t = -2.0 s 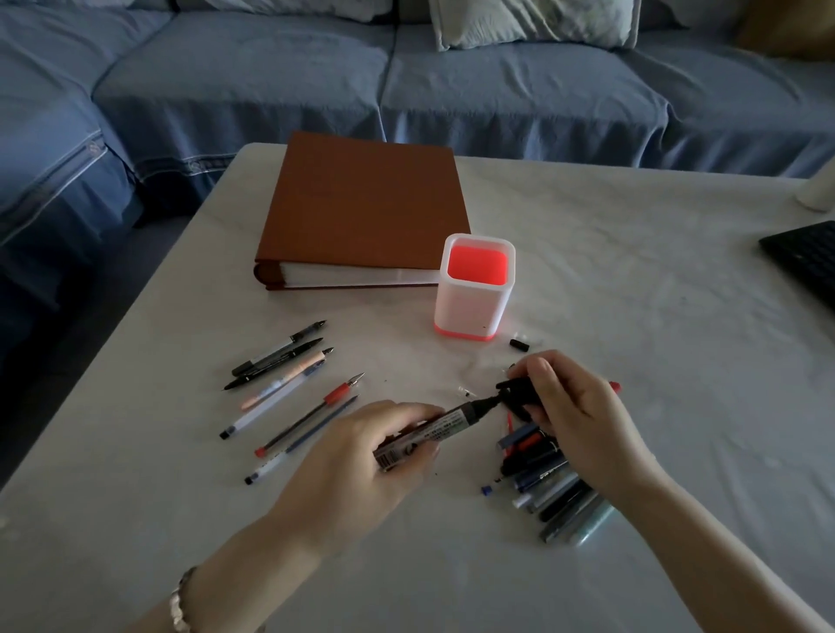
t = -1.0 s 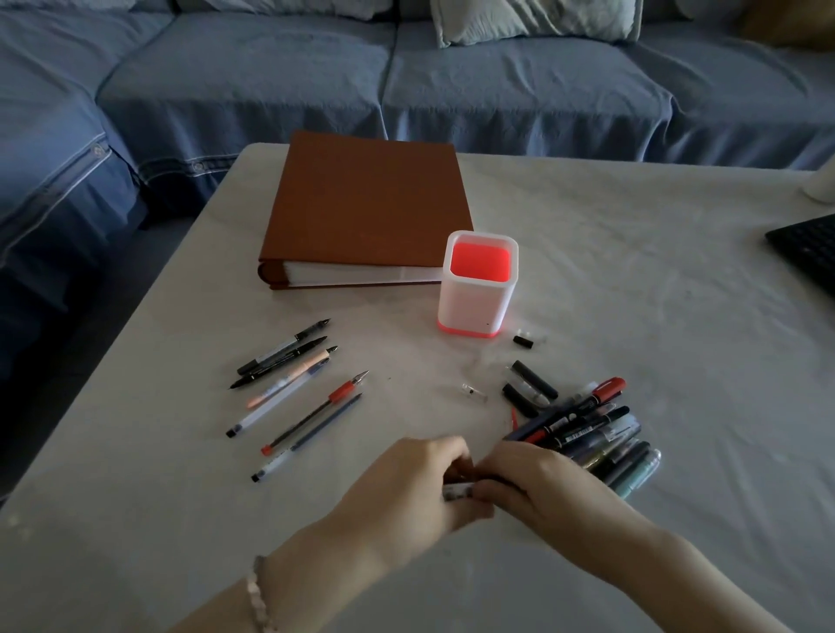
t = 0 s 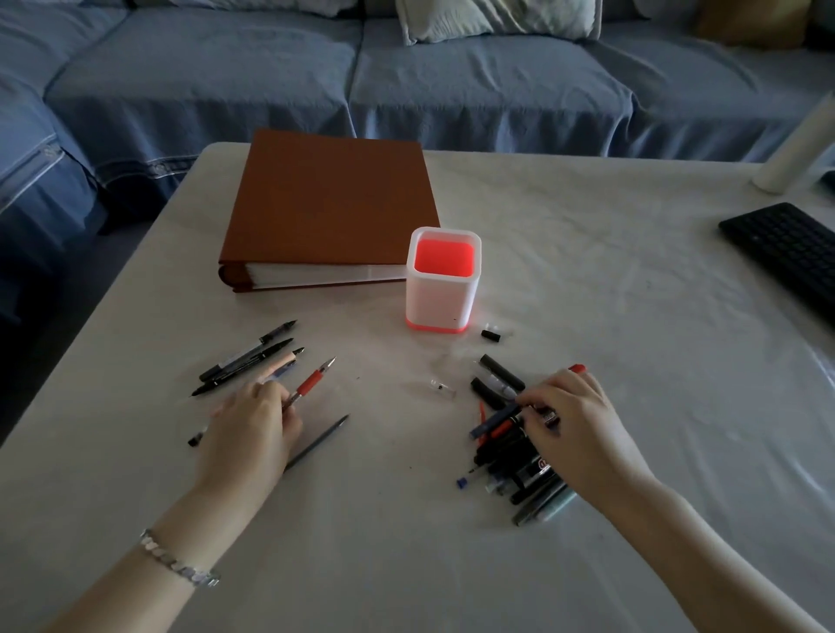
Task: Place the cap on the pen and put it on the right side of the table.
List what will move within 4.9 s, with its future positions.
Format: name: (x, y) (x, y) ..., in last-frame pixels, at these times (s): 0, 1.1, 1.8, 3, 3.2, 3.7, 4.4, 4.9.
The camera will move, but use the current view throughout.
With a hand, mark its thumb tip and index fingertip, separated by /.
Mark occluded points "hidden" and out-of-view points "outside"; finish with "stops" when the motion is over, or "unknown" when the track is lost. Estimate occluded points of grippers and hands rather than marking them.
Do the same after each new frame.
red gel pen: (292, 397) (401, 420) (429, 456) (527, 443) (508, 441) stops
clear pen cap with red clip: (483, 412) (492, 386) (484, 440) hidden hidden (582, 394) stops
gel pen with gray grip: (308, 448) (308, 448) (308, 448) (297, 420) (310, 423) (342, 417) (398, 410) (421, 426)
clear pen cap with black dot: (442, 386) (442, 386) (442, 386) (442, 386) (442, 386) (437, 387) (492, 391) (502, 379)
left hand: (287, 417)/(284, 411) (408, 432)/(415, 426) (440, 468)/(444, 436) (280, 466)/(283, 452) (312, 428)/(311, 420) (350, 416)/(358, 410) (410, 423)/(425, 417) (425, 433)/(445, 428)
right hand: (523, 405)/(509, 398) (501, 371)/(483, 388) (482, 426)/(460, 433) (568, 428)/(553, 408) (521, 403)/(503, 388) (435, 383)/(435, 379) (488, 397)/(489, 370) (507, 373)/(508, 360)

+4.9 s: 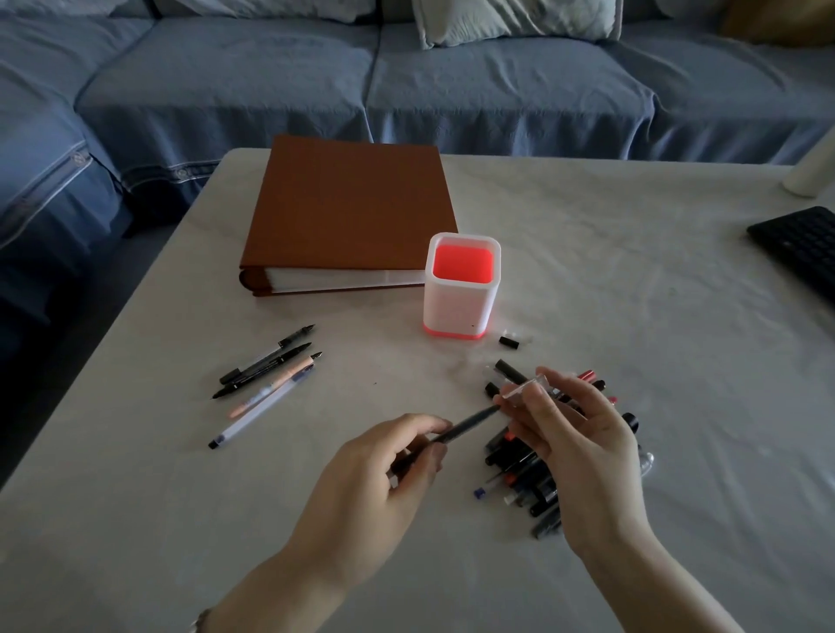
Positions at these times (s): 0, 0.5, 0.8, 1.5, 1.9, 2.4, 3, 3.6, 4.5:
gel pen with gray grip: (444, 439) (445, 445) (463, 423) (413, 407) (376, 406) (377, 405) (458, 395) (458, 427) (518, 456)
clear pen cap with black dot: (524, 390) (497, 414) (500, 403) (436, 404) (405, 404) stops
small clear pen cap: (513, 334) (513, 334) (513, 334) (513, 334) (519, 335) (525, 335) (532, 349) (506, 388) (569, 422)
translucent white gel pen: (261, 409) (261, 409) (261, 409) (261, 409) (261, 409) (261, 409) (261, 409) (261, 409) (292, 400)
left hand: (445, 443)/(466, 439) (447, 451)/(466, 432) (454, 436)/(463, 414) (408, 402)/(414, 440) (384, 409)/(393, 402) (380, 410)/(390, 403) (458, 401)/(476, 396) (447, 430)/(471, 431) (275, 448)/(283, 416)
right hand: (529, 384)/(529, 370) (503, 406)/(502, 400) (508, 391)/(513, 390) (541, 344)/(533, 337) (472, 345)/(468, 343) (526, 336)/(518, 321) (552, 346)/(554, 334) (508, 396)/(498, 367) (569, 404)/(562, 387)

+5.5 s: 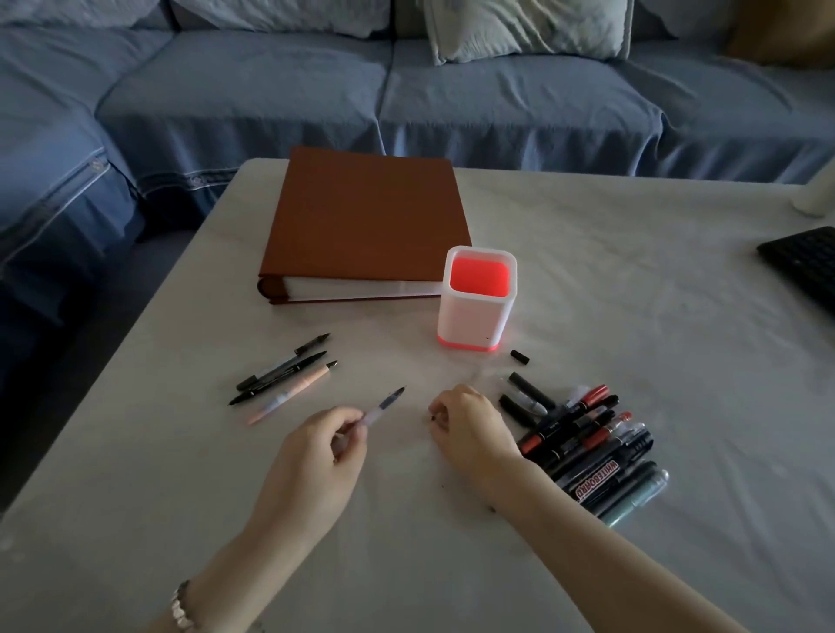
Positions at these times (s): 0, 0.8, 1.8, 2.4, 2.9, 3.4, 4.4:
clear pen cap with black dot: (433, 418) (491, 409) hidden hidden hidden hidden hidden
translucent white gel pen: (361, 422) (439, 438) (479, 437) (566, 468) hidden hidden hidden
peach fountain pen: (291, 392) (291, 392) (291, 392) (332, 407) (390, 413) (436, 424) (503, 479)
left hand: (361, 422)/(367, 415) (432, 451)/(445, 433) (348, 398)/(341, 382) (317, 417)/(322, 406) (380, 413)/(391, 416) (431, 430)/(448, 419) (496, 475)/(494, 506)
right hand: (437, 406)/(432, 403) (480, 408)/(474, 398) (507, 440)/(489, 428) (562, 419)/(546, 407) (520, 387)/(515, 388) (524, 387)/(503, 378) (502, 479)/(482, 463)

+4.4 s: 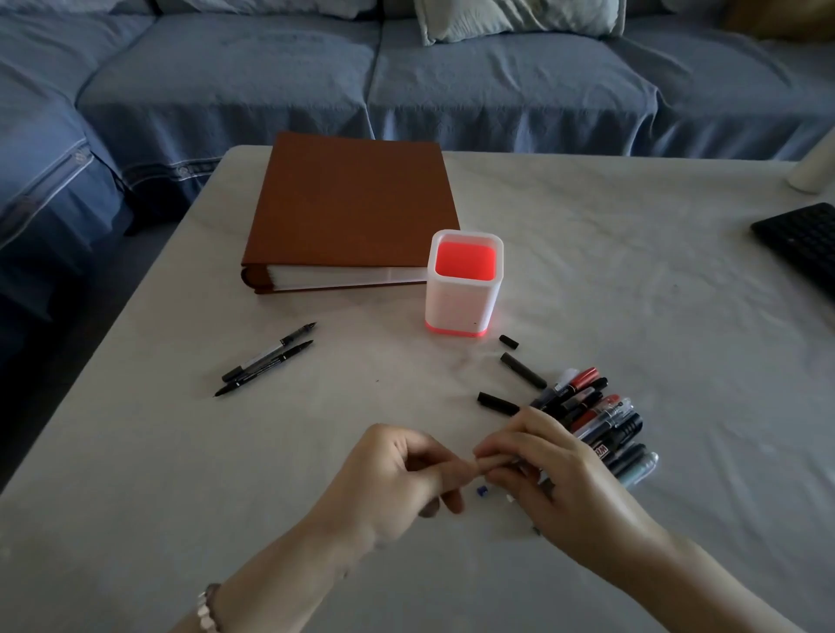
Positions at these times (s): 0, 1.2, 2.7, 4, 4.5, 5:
peach fountain pen: (485, 463) (500, 433) stops
black twin-tip marker: (265, 368) (286, 361) (330, 393) (414, 426) (342, 381) (376, 397)
black marker cap with clip: (497, 405) (497, 405) (455, 360) (445, 414) (301, 346) (324, 387)
small black marker cap: (509, 342) (509, 342) (509, 342) (509, 342) (510, 338) (497, 400)
long black pen cap: (523, 371) (512, 361) (489, 365) stops
left hand: (480, 460)/(476, 491) (281, 374)/(271, 366) (348, 387)/(355, 381) (420, 432)/(428, 446) (343, 364)/(350, 361) (370, 390)/(349, 377)
right hand: (485, 464)/(465, 448) (522, 357)/(515, 344) (443, 365)/(441, 354) (445, 425)/(433, 394) (513, 340)/(514, 341) (487, 405)/(491, 398)

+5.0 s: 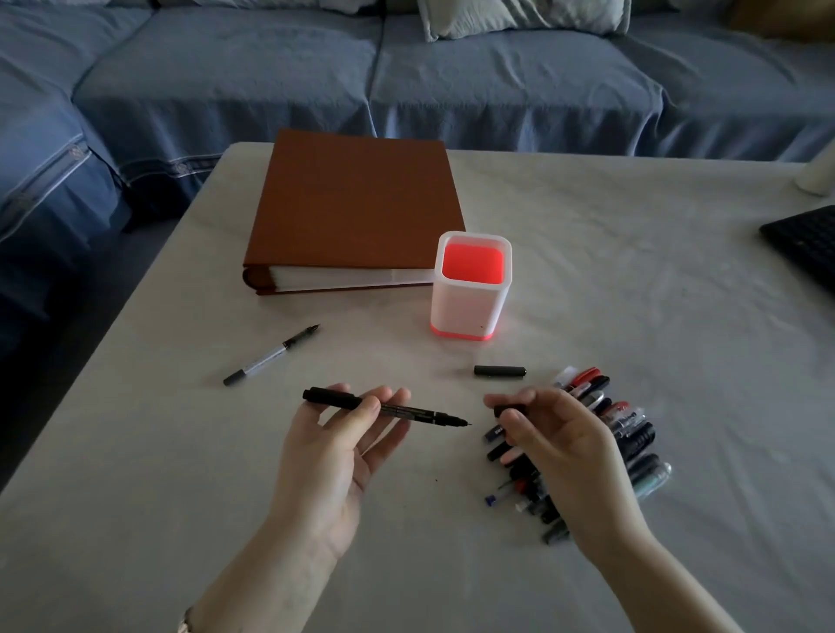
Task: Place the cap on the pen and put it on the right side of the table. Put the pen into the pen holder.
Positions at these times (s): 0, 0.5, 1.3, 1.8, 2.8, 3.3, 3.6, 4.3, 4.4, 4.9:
black twin-tip marker: (386, 409) (398, 408) (520, 396) (594, 423) hidden hidden hidden hidden hidden hidden
black marker cap with clip: (331, 398) (333, 395) (495, 367) (605, 393) hidden hidden hidden hidden hidden hidden
small black marker cap: (509, 410) (486, 423) hidden hidden hidden hidden hidden hidden hidden hidden
black and clear rollerball pen: (271, 355) (271, 355) (271, 355) (316, 377) (400, 405) (428, 399) (480, 410) (501, 285) (470, 297) (450, 354)
long black pen cap: (500, 371) (500, 371) (500, 371) (500, 371) (511, 373) (518, 378) (529, 405) (546, 279) (505, 279) (475, 338)
white and red pen holder: (471, 286) (471, 286) (471, 286) (471, 286) (471, 286) (471, 286) (471, 286) (450, 312) (443, 329) (439, 369)
left hand: (376, 397)/(355, 384) (381, 395)/(361, 389) (330, 359)/(313, 328) (304, 390)/(309, 383) (406, 407)/(411, 407) (433, 408)/(440, 400) (477, 415)/(494, 418) (436, 319)/(429, 317) (423, 340)/(417, 340) (412, 398)/(420, 393)
right hand: (497, 414)/(502, 407) (474, 434)/(477, 415) (525, 414)/(506, 375) (545, 443)/(570, 390) (498, 380)/(484, 365) (507, 388)/(488, 373) (512, 409)/(495, 384) (529, 273)/(518, 269) (484, 277)/(479, 266) (574, 459)/(547, 409)

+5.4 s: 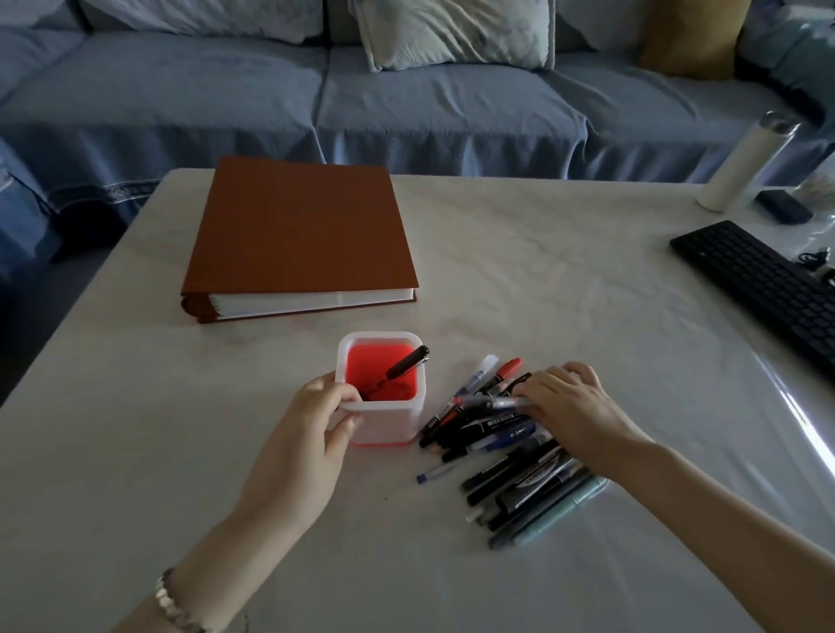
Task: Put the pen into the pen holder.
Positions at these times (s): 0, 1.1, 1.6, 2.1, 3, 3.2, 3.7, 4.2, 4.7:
peach fountain pen: (466, 440) (466, 440) (471, 404) (474, 375) (337, 359) (313, 327) (349, 343) (341, 372) (341, 372)
clear fountain pen cap: hidden hidden hidden hidden (391, 337) (331, 281) (354, 323) (337, 352) (337, 352)
black twin-tip marker: hidden hidden hidden (491, 372) (510, 280) (508, 286) (383, 357) (370, 353) (370, 353)
black marker cap with clip: hidden hidden hidden hidden (497, 217) (537, 238) (394, 340) (374, 333) (374, 333)
small black marker cap: hidden hidden hidden hidden (524, 359) (462, 355) hidden hidden hidden
bunch of red and black pens: (502, 403) (397, 373) stops
left hand: (358, 414)/(368, 403) (357, 410)/(368, 400) (357, 411)/(366, 397) (356, 415)/(368, 396) (326, 363)/(300, 369) (309, 344)/(320, 323) (370, 347)/(367, 318) (390, 402)/(347, 306) (392, 427)/(349, 324)
right hand: (517, 409)/(513, 398) (494, 370)/(483, 348) (503, 431)/(487, 414) (508, 384)/(495, 385) (508, 312)/(477, 291) (481, 325)/(473, 297) (423, 315)/(420, 300) (486, 368)/(533, 352) (484, 364)/(498, 366)

